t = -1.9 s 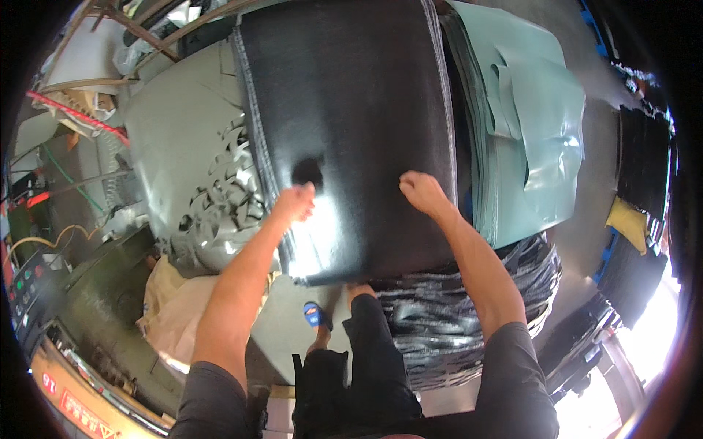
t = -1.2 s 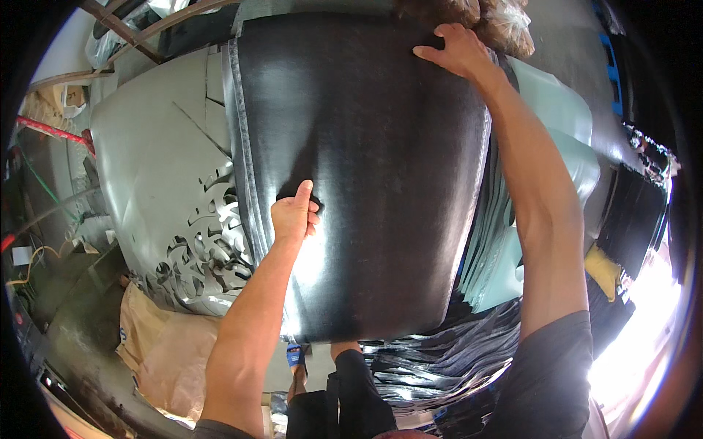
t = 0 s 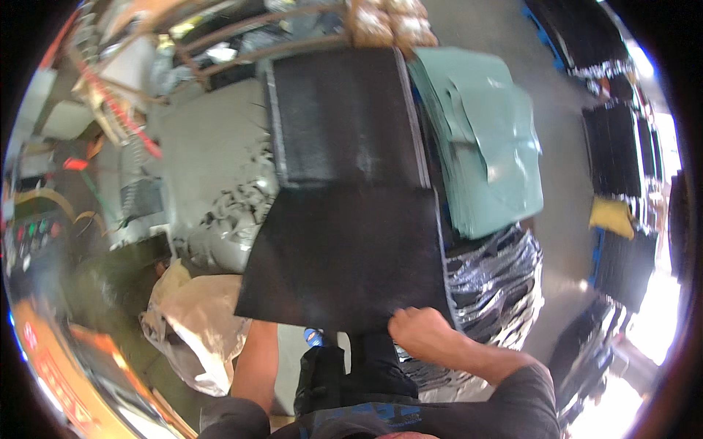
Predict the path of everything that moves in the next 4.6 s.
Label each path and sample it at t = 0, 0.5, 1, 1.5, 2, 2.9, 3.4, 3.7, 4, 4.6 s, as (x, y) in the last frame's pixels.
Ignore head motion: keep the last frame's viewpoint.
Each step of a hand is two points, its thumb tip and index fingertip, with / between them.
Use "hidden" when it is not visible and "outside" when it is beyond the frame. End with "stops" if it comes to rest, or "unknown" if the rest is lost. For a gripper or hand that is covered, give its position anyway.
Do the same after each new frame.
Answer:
large black rubber sheet: (346, 261) outside outside outside outside outside outside outside stops
sole-shaped cutting die: hidden (127, 400) (127, 400) (127, 400) (127, 400) (127, 400) (127, 400) (124, 386) (143, 430) outside
left hand: (285, 266)/(294, 266) outside/(201, 437) outside outside outside outside outside outside outside outside

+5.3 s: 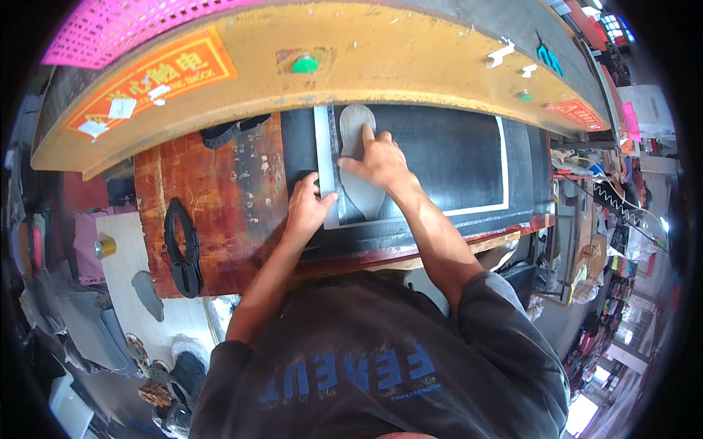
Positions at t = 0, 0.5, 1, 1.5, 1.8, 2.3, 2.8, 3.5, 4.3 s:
sole-shaped cutting die: (360, 159) (338, 110) (338, 110) (338, 110) (337, 128) (391, 147) (379, 112) (384, 122) (390, 136)
red wooden sliding press table with cutting mat: (362, 181) (372, 136) (353, 127) (357, 143) (358, 155) (358, 155) (391, 148) (386, 125) (389, 168)
left hand: (333, 196)/(316, 176) (317, 182)/(314, 181) (314, 142)/(309, 146) (319, 169)/(314, 171) (319, 174)/(302, 151) (327, 212)/(310, 189) (367, 194)/(365, 186) (369, 145)/(362, 147) (371, 203)/(365, 208)
right hand: (345, 166)/(369, 127) (474, 120)/(479, 117) (414, 134)/(415, 130) (402, 165)/(405, 161) (331, 165)/(338, 128) (384, 191)/(385, 164) (474, 121)/(487, 115) (415, 141)/(413, 138) (382, 178)/(381, 147)

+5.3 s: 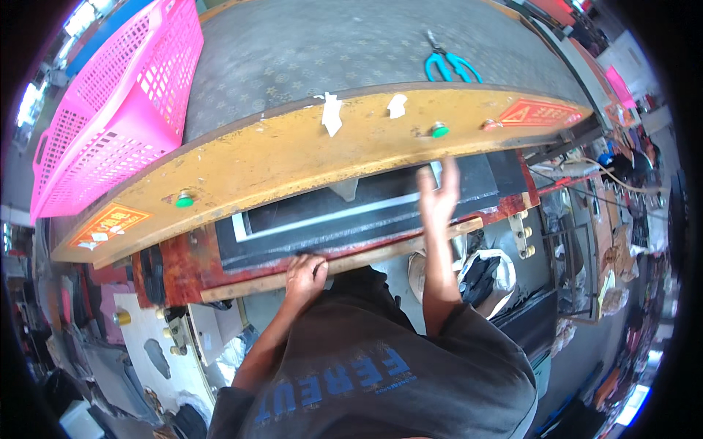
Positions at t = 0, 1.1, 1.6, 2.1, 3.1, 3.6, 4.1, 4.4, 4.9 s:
sole-shaped cutting die: (344, 187) (344, 187) (362, 227) (394, 211) (387, 191) (384, 181) (392, 213) (439, 214) (430, 220)
red wooden sliding press table with cutting mat: (335, 219) (334, 234) (331, 263) (331, 263) (332, 211) (345, 236) (346, 264) stops
left hand: (325, 263)/(322, 261) (326, 257)/(320, 266) (343, 313)/(342, 320) (341, 307)/(339, 313) (326, 229)/(322, 232) (334, 264)/(330, 269) (344, 320)/(344, 327) (350, 330)/(348, 336) (347, 329)/(345, 336)
right hand: (412, 173)/(432, 154) (371, 234)/(378, 214) (379, 267)/(376, 242) (392, 250)/(393, 227) (372, 216)/(372, 215) (385, 228)/(391, 214) (396, 250)/(397, 220) (434, 251)/(438, 226) (429, 251)/(442, 225)

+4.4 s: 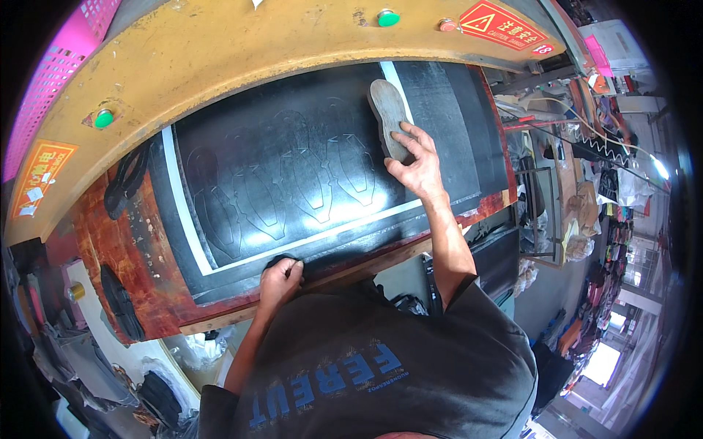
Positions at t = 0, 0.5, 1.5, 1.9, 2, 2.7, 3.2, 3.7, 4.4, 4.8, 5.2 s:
large black rubber sheet: (291, 154) (291, 154) (291, 154) (291, 154) (291, 154) (291, 154) (302, 159) (298, 156) (298, 172) (302, 179) (310, 168)
sole-shaped cutting die: (392, 123) (382, 130) hidden hidden hidden (377, 113) (462, 151) (460, 168) stops
red wooden sliding press table with cutting mat: (291, 192) (291, 192) (286, 136) (285, 137) (286, 134) (275, 191) stops
bunch of black cut rubber soles: hidden hidden hidden hidden hidden hidden hidden hidden (257, 293) (297, 127) (301, 262)
left hand: (299, 262)/(298, 270) (296, 261)/(295, 270) (265, 180)/(262, 182) (262, 169)/(256, 172) (263, 168)/(257, 172) (206, 243)/(191, 238) (216, 260)/(222, 265) (213, 246)/(219, 248) (236, 295)/(252, 296) (240, 297)/(233, 298) (276, 280)/(279, 290)
right hand: (388, 165)/(392, 136) (382, 165)/(396, 137) (355, 89)/(383, 59) (336, 145)/(334, 143) (336, 145)/(335, 144) (361, 146)/(379, 113) (448, 167)/(460, 150) (420, 187)/(427, 191) (272, 302)/(241, 298) (309, 136)/(299, 122) (327, 291)/(288, 278)

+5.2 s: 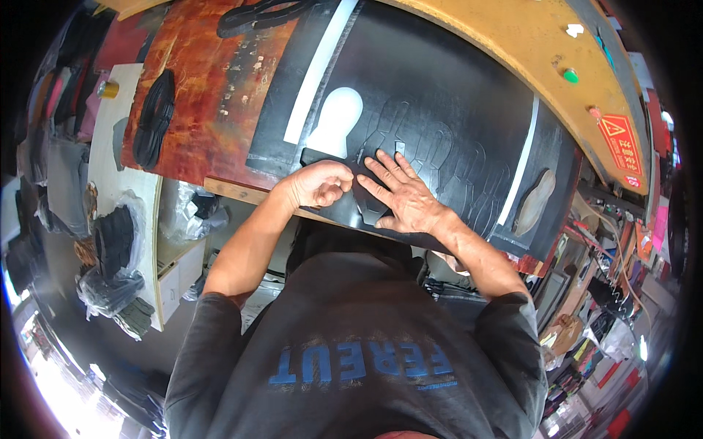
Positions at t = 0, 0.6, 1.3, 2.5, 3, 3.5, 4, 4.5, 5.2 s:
large black rubber sheet: (428, 115) (425, 113) (418, 102) (424, 105) (426, 108) (426, 105) (427, 102) (442, 84) (442, 84)
bunch of black cut rubber soles: (382, 176) (542, 83) (492, 124) (541, 175) (486, 193) (486, 202) (550, 165) (497, 123) (439, 122)
left hand: (350, 174)/(344, 185) (338, 178)/(338, 181) (385, 196)/(387, 206) (441, 221)/(435, 226) (453, 218)/(447, 226) (456, 216)/(447, 223) (457, 228)/(454, 235) (449, 133)/(452, 88) (423, 135)/(420, 112)
right hand: (381, 220)/(362, 180) (544, 100)/(534, 82) (511, 123)/(494, 120) (531, 211)/(534, 191) (484, 241)/(467, 214) (483, 251)/(471, 213) (565, 174)/(559, 175) (532, 138)/(518, 114) (473, 129)/(469, 123)

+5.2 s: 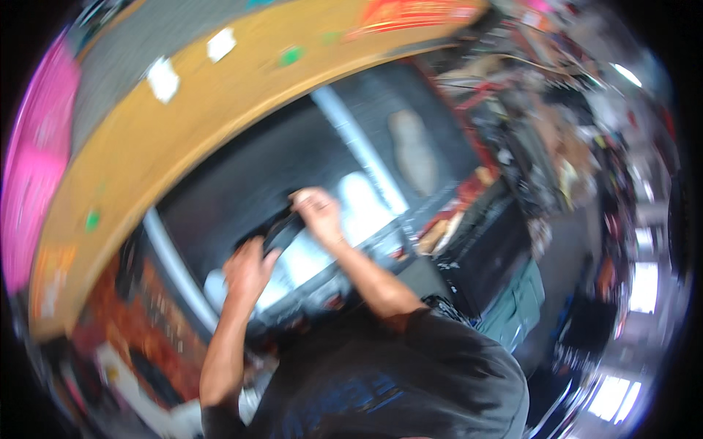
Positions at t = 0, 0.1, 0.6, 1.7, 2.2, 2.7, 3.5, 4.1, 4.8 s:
large black rubber sheet: (269, 192) (269, 192) (269, 192) (269, 192) (269, 192) (269, 192) (269, 192) (257, 201) (271, 201)
sole-shaped cutting die: (413, 151) (413, 151) (413, 151) (413, 151) (413, 151) (413, 151) (413, 151) (413, 151) (396, 120)
bunch of black cut rubber soles: (277, 228) (282, 226) (368, 204) (478, 256) (318, 251) (230, 362) (129, 357) stops
black rubber center offcuts: hidden hidden hidden (460, 263) (480, 231) hidden hidden hidden hidden
left hand: (278, 252)/(259, 241) (276, 245)/(261, 237) (328, 199)/(343, 204) (432, 232)/(431, 244) (271, 250)/(290, 273) (191, 360)/(213, 350) (150, 360)/(138, 363) (242, 339)/(249, 346) (228, 325)/(236, 332)
right hand: (301, 198)/(296, 194) (309, 191)/(296, 189) (384, 193)/(357, 205) (465, 257)/(453, 254) (477, 231)/(471, 239) (416, 260)/(416, 262) (422, 240)/(425, 247) (417, 215)/(421, 224) (390, 137)/(403, 116)

